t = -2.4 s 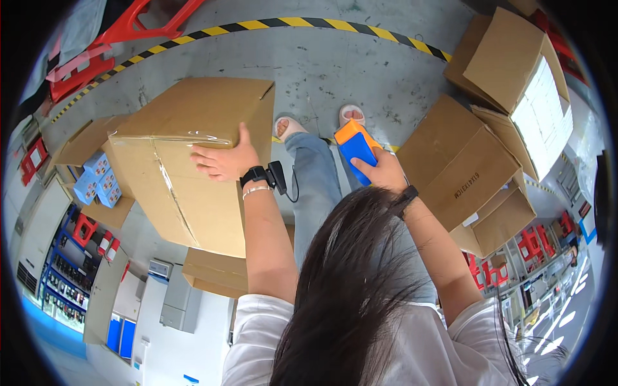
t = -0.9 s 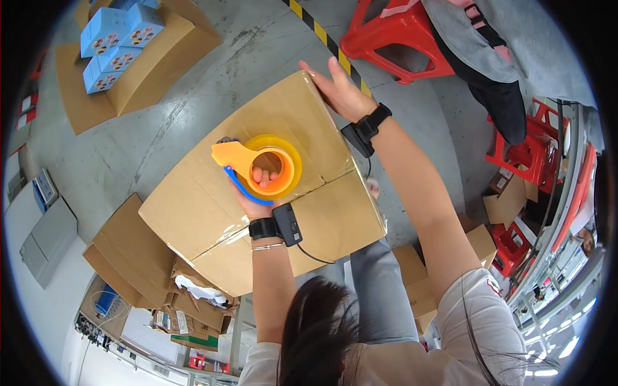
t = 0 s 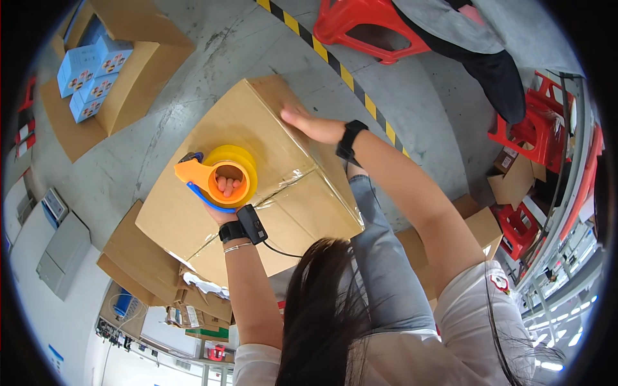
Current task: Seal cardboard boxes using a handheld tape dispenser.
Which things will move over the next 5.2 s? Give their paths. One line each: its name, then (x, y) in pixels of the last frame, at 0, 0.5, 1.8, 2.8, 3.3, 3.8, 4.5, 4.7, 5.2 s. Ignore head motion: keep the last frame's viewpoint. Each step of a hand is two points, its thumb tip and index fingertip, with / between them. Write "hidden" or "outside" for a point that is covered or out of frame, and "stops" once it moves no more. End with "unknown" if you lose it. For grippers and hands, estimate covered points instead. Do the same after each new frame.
orange and blue tape dispenser: (220, 177) (212, 176) (201, 167) (179, 155) (198, 164) (221, 160) (246, 251) (261, 265) (273, 262)
large taped cardboard box: (251, 183) (260, 187) (261, 180) (273, 180) (265, 190) (245, 195) (229, 197) (234, 205) (223, 207)
left hand: (189, 183)/(212, 176) (181, 177)/(205, 173) (175, 170)/(194, 167) (160, 168)/(171, 150) (178, 172)/(190, 169) (194, 168)/(210, 163) (226, 259)/(237, 254) (241, 273)/(251, 267) (257, 275)/(262, 265)

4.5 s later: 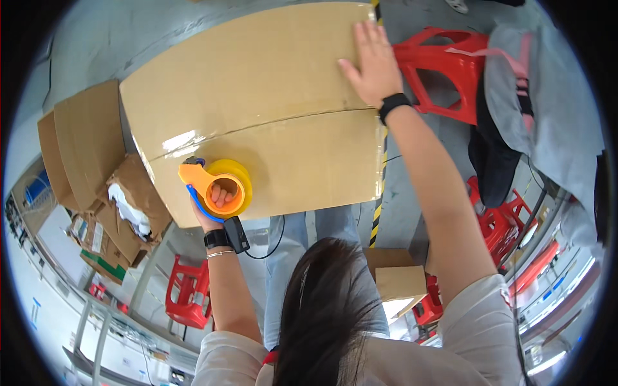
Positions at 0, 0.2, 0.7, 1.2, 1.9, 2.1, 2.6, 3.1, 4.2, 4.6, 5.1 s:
orange and blue tape dispenser: (218, 187) (221, 212) (231, 216) (212, 211) (198, 216) (191, 216) (198, 214) (217, 214) (226, 218) (224, 227) (188, 204)
large taped cardboard box: (261, 116) (243, 130) (202, 135) (193, 142) (265, 139) (278, 136) (268, 135) (220, 134) (196, 134) (245, 128) (285, 121)
left hand: (189, 185)/(208, 185) (192, 211)/(209, 209) (203, 222)/(216, 214) (185, 209)/(187, 194) (175, 215)/(191, 209) (169, 213)/(186, 211) (173, 209)/(191, 209) (189, 212)/(197, 197) (203, 219)/(205, 200) (200, 217)/(194, 201) (165, 188)/(168, 172)
right hand: (345, 58)/(361, 25) (349, 59)/(360, 29) (296, 42)/(296, 9) (205, 176)/(177, 152) (385, 180)/(402, 174) (387, 184)/(386, 187) (359, 142)/(396, 130) (195, 157)/(173, 147) (177, 54)/(194, 26) (392, 124)/(408, 114) (392, 187)/(390, 188)

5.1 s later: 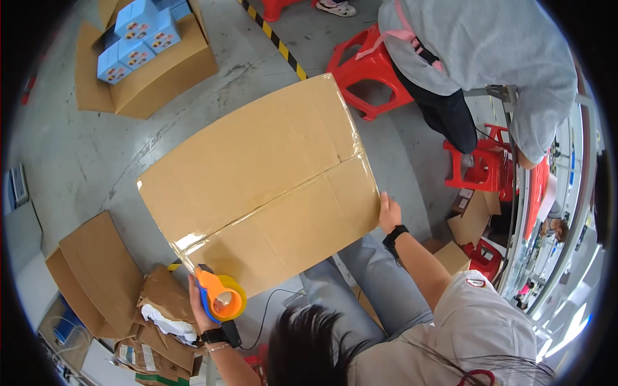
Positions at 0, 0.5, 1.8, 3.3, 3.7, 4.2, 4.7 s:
orange and blue tape dispenser: (220, 294) (182, 272) (216, 358) hidden hidden hidden hidden
large taped cardboard box: (266, 188) (261, 181) (216, 237) (413, 216) stops
left hand: (194, 288)/(190, 274) (154, 267)/(170, 269) (197, 369)/(207, 361) unknown
right hand: (380, 193)/(380, 195) (333, 116)/(330, 109) (330, 200)/(306, 168) (596, 219)/(595, 211) unknown

